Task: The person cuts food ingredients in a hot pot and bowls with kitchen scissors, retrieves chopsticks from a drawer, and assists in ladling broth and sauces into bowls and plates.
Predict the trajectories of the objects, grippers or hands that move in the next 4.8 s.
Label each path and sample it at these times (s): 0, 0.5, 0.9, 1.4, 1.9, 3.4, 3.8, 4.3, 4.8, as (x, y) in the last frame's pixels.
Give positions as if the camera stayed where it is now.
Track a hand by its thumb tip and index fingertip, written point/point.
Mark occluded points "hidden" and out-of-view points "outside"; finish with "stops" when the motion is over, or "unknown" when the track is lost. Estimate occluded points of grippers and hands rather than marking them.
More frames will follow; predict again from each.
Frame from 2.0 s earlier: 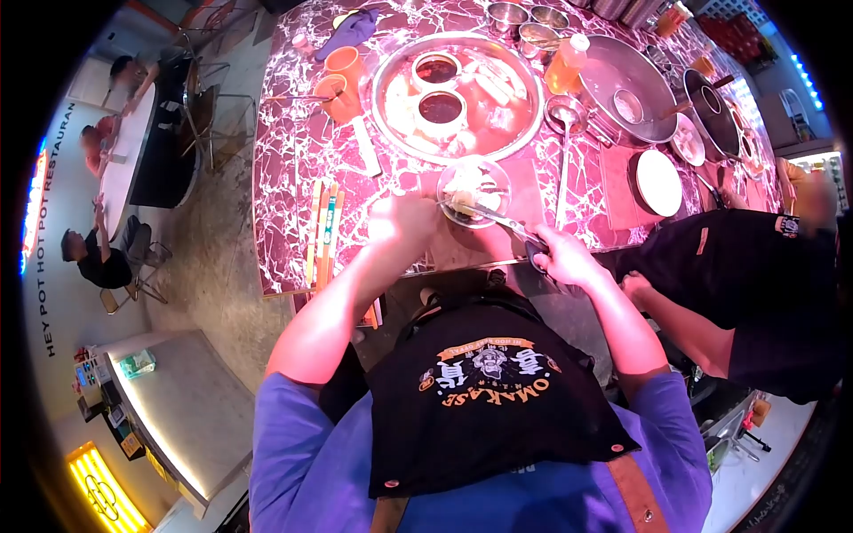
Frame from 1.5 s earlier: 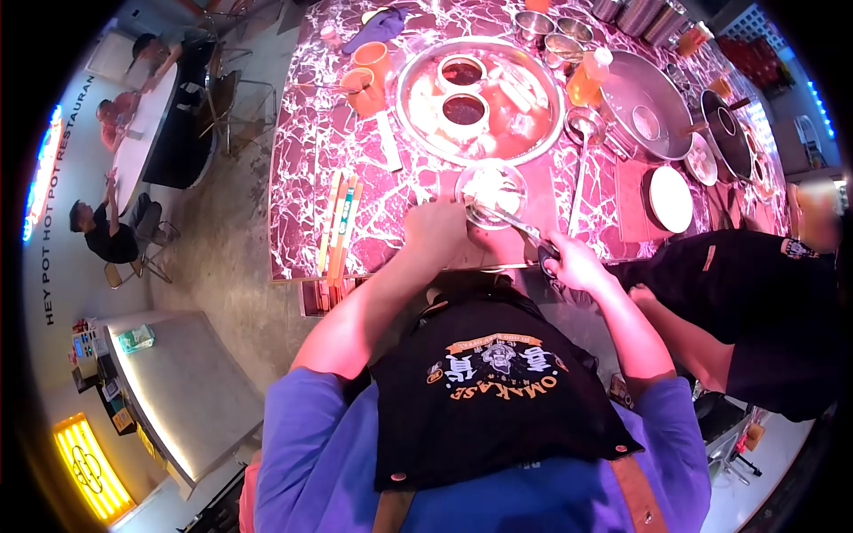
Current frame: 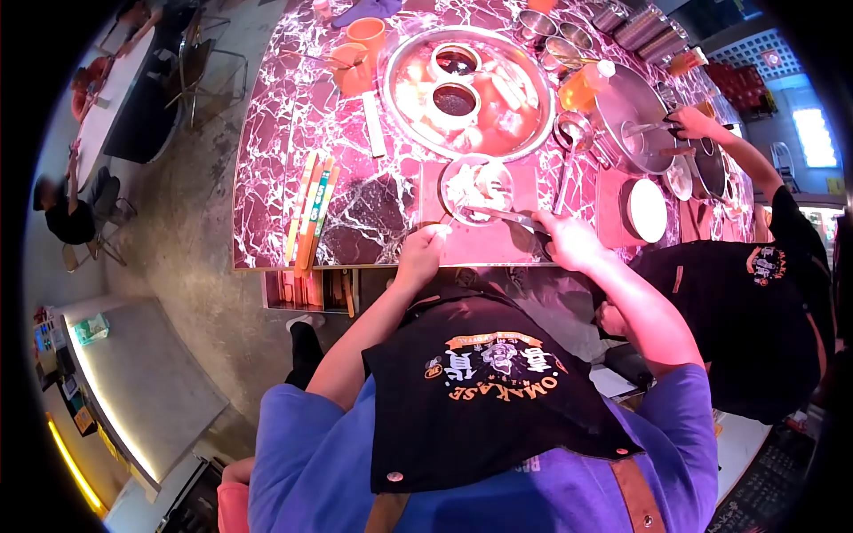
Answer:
black-handled kitchen scissors: (514, 217) (506, 210) (511, 218) (514, 205) (512, 208) (537, 206) (522, 198) (519, 199) (540, 185)
thin metal pick: (446, 217) (455, 218) (448, 215) (448, 215) (454, 217) (446, 206) (445, 202) (443, 203) (438, 201)
left hand: (441, 231)/(448, 229) (443, 240)/(449, 238) (443, 233)/(448, 230) (440, 241)/(445, 222) (445, 238)/(450, 227) (429, 221)/(438, 221) (432, 211)/(442, 215) (434, 214)/(442, 215) (427, 211)/(431, 209)
right hand: (555, 244)/(543, 217) (532, 244)/(533, 211) (553, 249)/(545, 220) (545, 243)/(548, 207) (538, 244)/(541, 209) (563, 247)/(565, 207) (542, 231)/(538, 196) (544, 226)/(535, 199) (571, 223)/(565, 193)

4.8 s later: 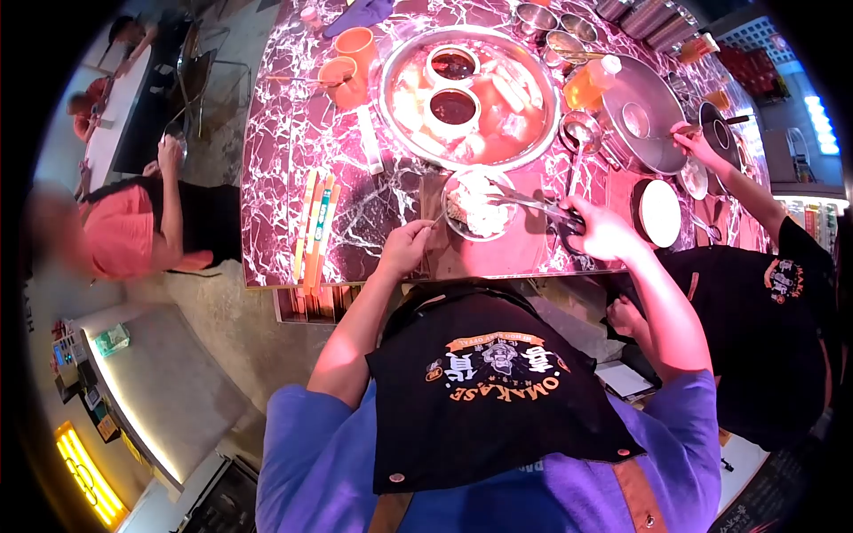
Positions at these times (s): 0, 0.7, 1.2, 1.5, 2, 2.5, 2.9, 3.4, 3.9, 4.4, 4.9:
black-handled kitchen scissors: (538, 204) (526, 198) (527, 205) (525, 196) (520, 202) (519, 212) (523, 215) (570, 228) (518, 203) stops
metal bowl of chopped food: (480, 203) (480, 203) (480, 203) (480, 203) (480, 203) (480, 203) (480, 203) (480, 203) (479, 203) (501, 169) (541, 52)
thin metal pick: (439, 217) (429, 213) (433, 215) (442, 212) (446, 218) (446, 217) (430, 223) (424, 204) hidden hidden hidden
small metal tongs: (570, 55) (570, 55) (570, 55) (570, 55) (570, 55) (570, 55) (570, 55) (570, 55) (570, 55) (578, 46) (593, 31)
left hand: (427, 229)/(432, 226) (414, 236)/(421, 237) (422, 234)/(426, 229) (423, 235)/(426, 229) (430, 234)/(436, 223) (431, 235)/(438, 225) (413, 242)/(418, 234) (435, 230)/(432, 210) (451, 231)/(446, 211) (476, 190)/(461, 172) (527, 67)/(515, 50)
right hand: (574, 241)/(567, 208) (574, 223)/(553, 191) (558, 226)/(547, 204) (549, 213)/(542, 196) (544, 217)/(536, 204) (541, 229)/(535, 215) (545, 235)/(538, 222) (578, 249)/(569, 227) (583, 171)/(582, 166) (590, 58)/(587, 49) (607, 46)/(600, 41)

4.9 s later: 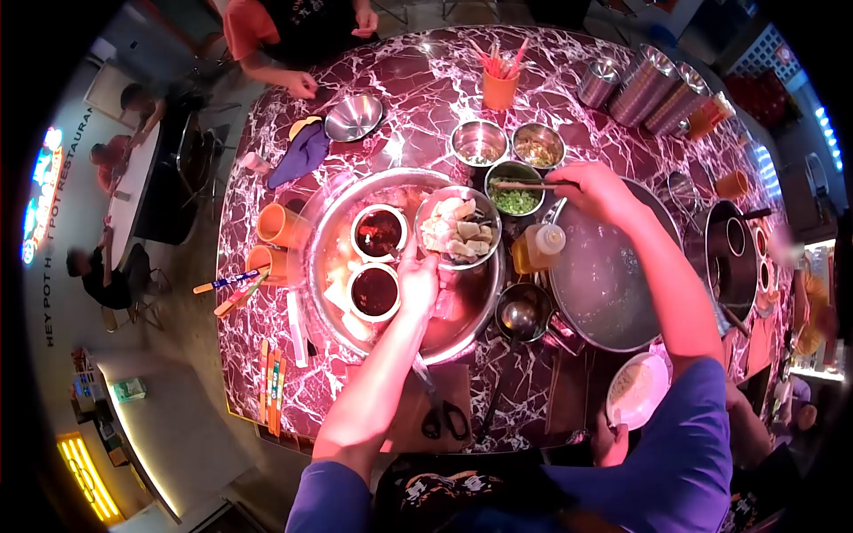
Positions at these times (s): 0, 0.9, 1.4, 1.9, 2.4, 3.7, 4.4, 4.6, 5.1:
metal bowl of chopped food: (457, 228) (454, 191) (453, 198) (430, 260) (378, 408) (368, 416) (379, 412) (375, 413) (365, 416)
small metal tongs: (528, 184) (501, 159) (541, 132) (528, 192) stops
squeeze bottle of amber oil: (537, 248) (537, 248) (537, 248) (537, 248) (528, 244) (485, 391) (533, 252) stops
long-handled metal ladle: (505, 373) (505, 373) (505, 373) (505, 373) (505, 373) (505, 373) (508, 366) (509, 391) (393, 314)
left hand: (438, 255)/(429, 226) (434, 223)/(424, 198) (437, 225)/(428, 203) (412, 288)/(401, 262) (376, 421)/(368, 402) (323, 445)/(326, 438) (360, 415)/(362, 399) (364, 412)/(365, 389) (364, 417)/(359, 387)
right hand: (556, 196)/(548, 186) (534, 151)/(526, 140) (567, 132)/(563, 127) (549, 196)/(555, 180) (521, 252)/(548, 242) (464, 386)/(477, 365) (494, 393)/(511, 390) (498, 411)/(510, 398) (386, 327)/(386, 322)

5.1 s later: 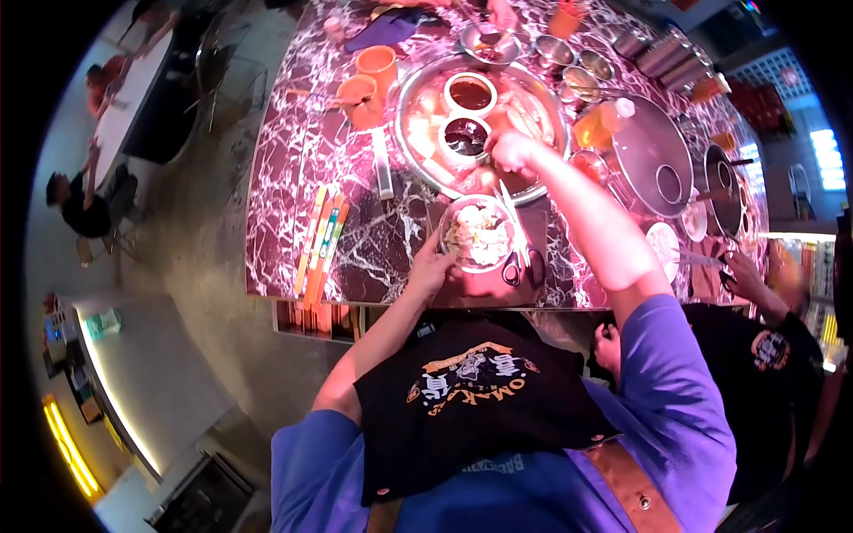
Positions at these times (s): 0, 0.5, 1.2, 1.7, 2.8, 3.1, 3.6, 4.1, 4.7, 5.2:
metal bowl of chopped food: (477, 233) (467, 198) (468, 187) (470, 165) (482, 167) (478, 179) (498, 144) (539, 41) (532, 4) (519, 10)
long-handled metal ladle: (501, 144) (509, 131) (535, 150) (562, 169) (582, 213) (565, 219) (575, 221) (575, 221) hidden hidden
left hand: (455, 254)/(445, 225) (448, 224)/(437, 201) (452, 209)/(446, 188) (454, 187)/(446, 163) (462, 191)/(459, 166) (455, 203)/(453, 183) (468, 165)/(462, 140) (350, 203)/(349, 193) (372, 230)/(361, 225) (371, 236)/(358, 230)
right hand: (493, 155)/(488, 155) (502, 129)/(498, 134) (544, 142)/(532, 144) (587, 175)/(572, 172) (582, 249)/(581, 236) (560, 249)/(555, 238) (539, 156)/(539, 157) (575, 57)/(573, 60) (546, 15)/(544, 17) (526, 21)/(526, 19)

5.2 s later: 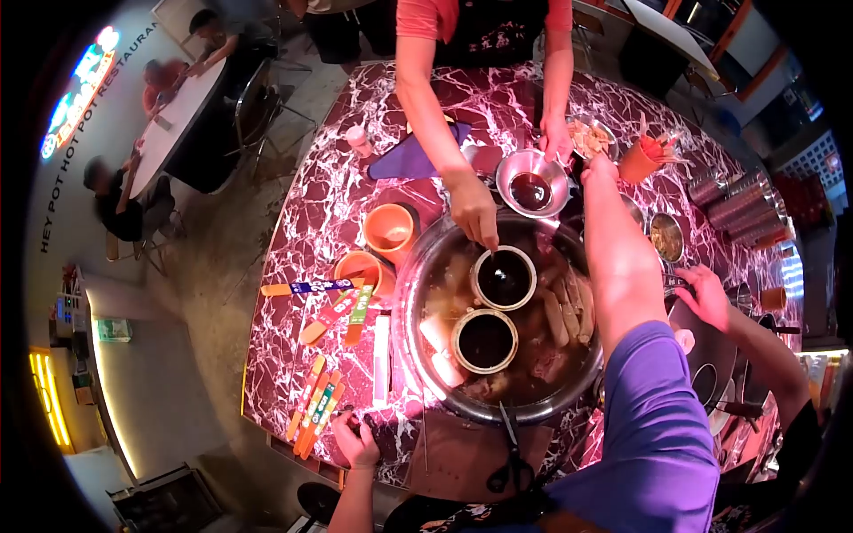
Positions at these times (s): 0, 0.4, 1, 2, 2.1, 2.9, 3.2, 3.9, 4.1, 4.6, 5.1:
long-handled metal ladle: hidden hidden (585, 473) outside outside (792, 368) (795, 369) (786, 400) (786, 420) outside outside
left hand: (362, 424)/(351, 413) (364, 426)/(350, 414) (340, 433)/(342, 423) outside outside unknown
right hand: (593, 156)/(594, 152) (602, 331)/(616, 323) (556, 494)/(569, 487) outside outside (799, 364)/(797, 360) (800, 366)/(797, 364) (793, 400)/(789, 394) (788, 428)/(787, 423) outside outside

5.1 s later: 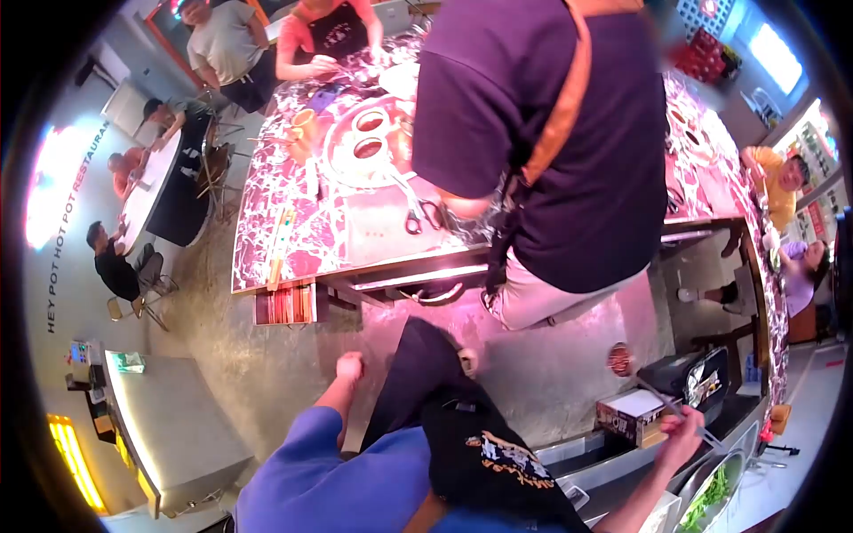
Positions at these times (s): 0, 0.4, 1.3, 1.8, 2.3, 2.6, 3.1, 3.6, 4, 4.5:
long-handled metal ladle: (661, 398) (397, 241) (370, 61) (371, 42) (484, 96) (506, 118) (460, 143) hidden hidden hidden
bunch of colorful labeled wooden sticks: (281, 247) (281, 247) (281, 247) (281, 247) (281, 247) (287, 232) (281, 242) (280, 341) (322, 423) (325, 466)
left hand: (360, 357)/(362, 361) (272, 276)/(274, 273) (286, 386)/(289, 386) (268, 366)/(271, 366) (272, 242)/(253, 231) (287, 243)/(266, 233) (280, 243)/(277, 244) (271, 331)/(273, 328) (310, 420)/(315, 421) (303, 470)/(301, 462)
right hand: (694, 411)/(684, 408) (426, 237)/(422, 242) (373, 53)/(375, 53) (372, 43)/(371, 41) (485, 97)/(486, 92) (504, 102)/(503, 105) (458, 168)/(455, 164) (458, 193)/(456, 185) (300, 308)/(301, 301) (283, 422)/(287, 423)

